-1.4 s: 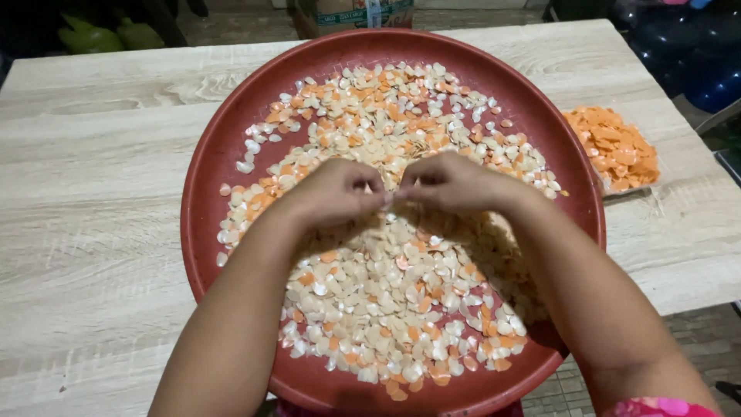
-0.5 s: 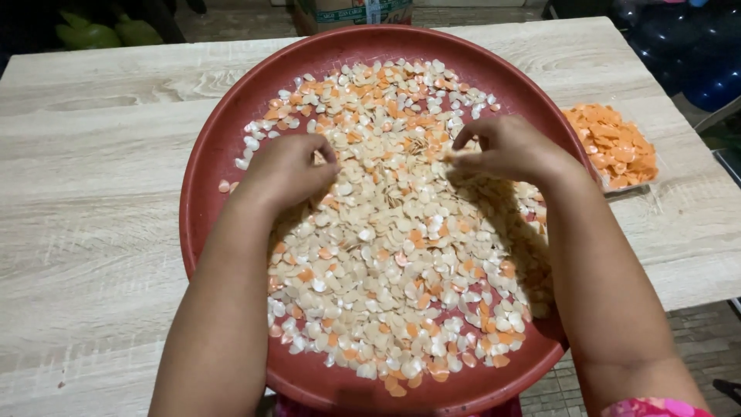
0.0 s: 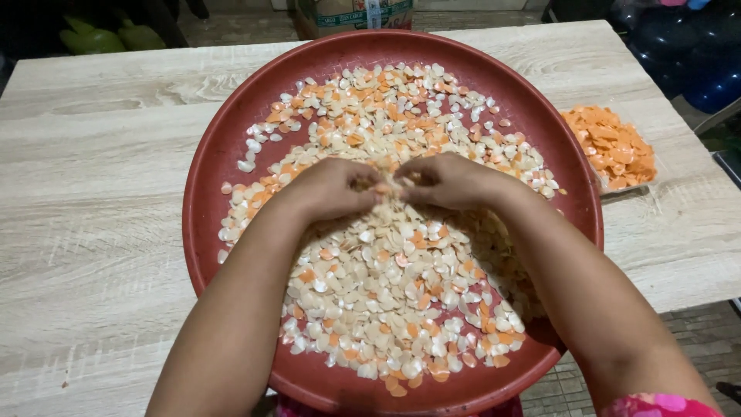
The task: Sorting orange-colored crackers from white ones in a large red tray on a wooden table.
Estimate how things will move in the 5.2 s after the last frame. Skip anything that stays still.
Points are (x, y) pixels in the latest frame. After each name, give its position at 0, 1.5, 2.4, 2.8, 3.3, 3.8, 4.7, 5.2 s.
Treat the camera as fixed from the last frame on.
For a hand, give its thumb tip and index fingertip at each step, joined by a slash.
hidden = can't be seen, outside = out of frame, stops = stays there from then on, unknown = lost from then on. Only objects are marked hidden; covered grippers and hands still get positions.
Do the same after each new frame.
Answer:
left hand: (379, 216)/(381, 202) (367, 246)/(373, 236) (300, 180)/(304, 180) (353, 280)/(360, 272) (356, 290)/(356, 281) (356, 290)/(355, 282) (346, 202)/(344, 193) (417, 295)/(429, 280)
right hand: (398, 204)/(396, 187) (399, 266)/(396, 247) (376, 272)/(370, 258) (412, 237)/(401, 226) (378, 267)/(373, 259) (454, 191)/(430, 192) (396, 264)/(387, 265) (483, 163)/(464, 164)

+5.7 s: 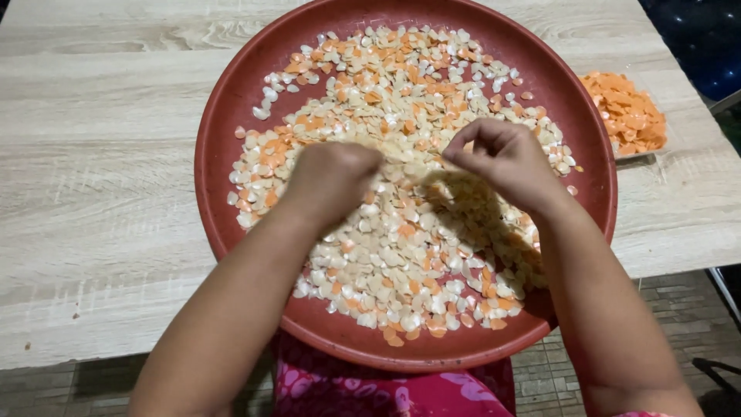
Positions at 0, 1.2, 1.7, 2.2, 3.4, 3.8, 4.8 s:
left hand: (372, 172)/(377, 178) (409, 213)/(419, 195) (339, 160)/(351, 152) (380, 185)/(385, 184) (401, 180)/(400, 184) (339, 123)/(351, 139) (394, 227)/(396, 222)
right hand: (448, 161)/(450, 153) (466, 170)/(457, 154) (453, 179)/(443, 162) (432, 199)/(424, 186) (435, 179)/(426, 179) (425, 202)/(420, 189) (464, 175)/(464, 160)

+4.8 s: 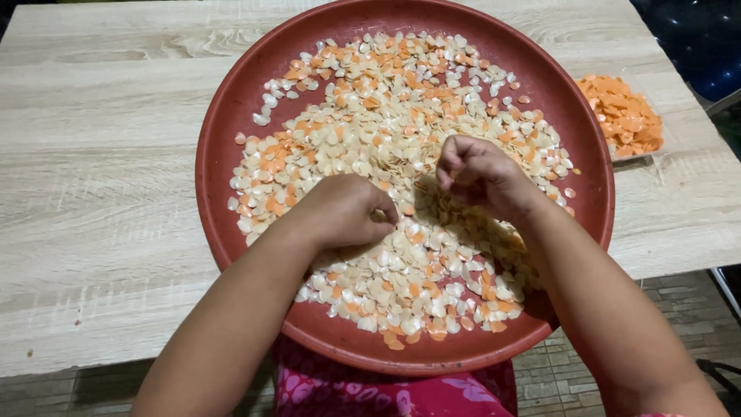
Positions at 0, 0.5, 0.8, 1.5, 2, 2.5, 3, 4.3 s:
left hand: (391, 232)/(394, 228) (390, 178)/(395, 177) (316, 122)/(327, 135) (360, 211)/(364, 199) (373, 168)/(376, 161) (369, 156)/(375, 154) (390, 188)/(378, 194) (389, 166)/(390, 164)
right hand: (461, 180)/(460, 165) (417, 225)/(414, 214) (426, 179)/(419, 174) (422, 212)/(416, 210) (418, 250)/(419, 242) (495, 136)/(484, 141) (427, 178)/(429, 177) (469, 145)/(461, 146)

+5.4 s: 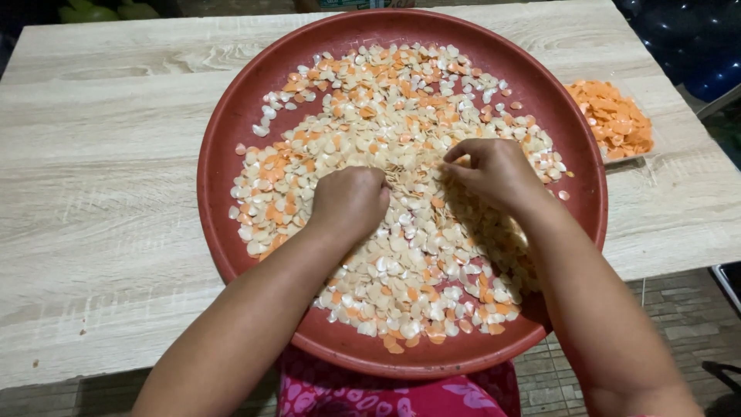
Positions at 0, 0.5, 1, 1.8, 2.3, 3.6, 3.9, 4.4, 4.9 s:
handful of orange crackers: hidden (315, 164) hidden hidden (340, 134) hidden hidden (340, 165) hidden
handful of orange crackers: hidden hidden (505, 159) hidden hidden (491, 164) hidden hidden hidden
left hand: (387, 194)/(382, 199) (325, 134)/(320, 141) (382, 146)/(383, 140) (388, 144)/(386, 138) (341, 92)/(343, 105) (388, 228)/(386, 221) (388, 208)/(389, 204) (348, 138)/(346, 139) (396, 184)/(395, 185)
right hand: (448, 175)/(445, 165) (433, 211)/(435, 206) (514, 124)/(497, 133) (475, 154)/(485, 151) (430, 159)/(420, 153) (496, 138)/(475, 141) (426, 222)/(422, 210) (443, 190)/(438, 175) (403, 227)/(397, 219)

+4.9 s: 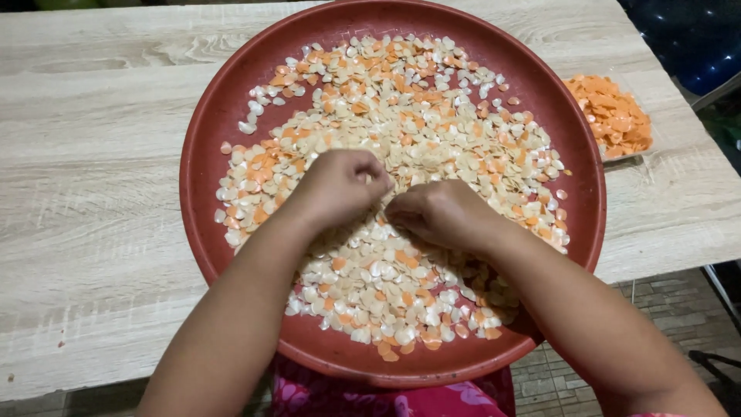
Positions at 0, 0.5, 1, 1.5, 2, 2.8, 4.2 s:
left hand: (389, 186)/(389, 186) (383, 226)/(389, 219) (378, 205)/(380, 203) (389, 246)/(398, 244) (404, 256)/(397, 254) (396, 193)/(397, 189) (326, 121)/(347, 134)
right hand: (397, 229)/(391, 221) (473, 149)/(454, 149) (411, 223)/(407, 209) (431, 247)/(433, 245) (489, 176)/(473, 170) (424, 265)/(422, 258) (429, 222)/(424, 214)

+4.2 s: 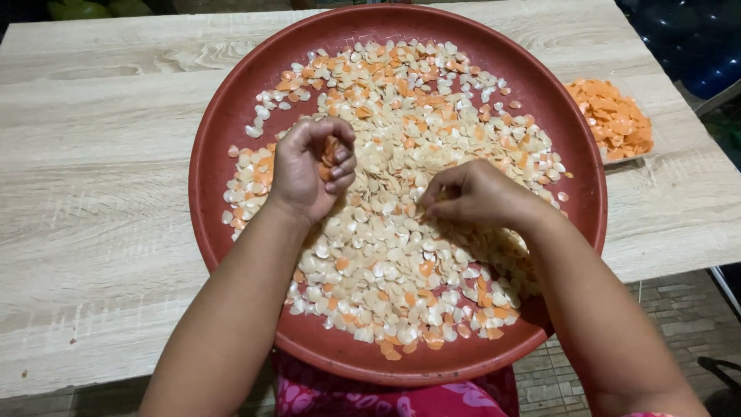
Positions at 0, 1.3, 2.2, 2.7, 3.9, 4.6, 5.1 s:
handful of orange crackers: (328, 160) (354, 162) (443, 180) hidden hidden hidden hidden
handful of orange crackers: hidden (450, 190) (447, 187) (650, 71) hidden hidden hidden
left hand: (328, 124)/(349, 137) (350, 118)/(368, 133) (447, 183)/(459, 159) (451, 194)/(452, 164) (429, 167)/(428, 162) (420, 164)/(415, 162) (380, 138)/(378, 133)
right hand: (429, 223)/(425, 216) (447, 164)/(441, 167) (443, 138)/(423, 158) (710, 53)/(670, 49) (583, 89)/(582, 75) (593, 92)/(598, 72) (452, 131)/(465, 108)

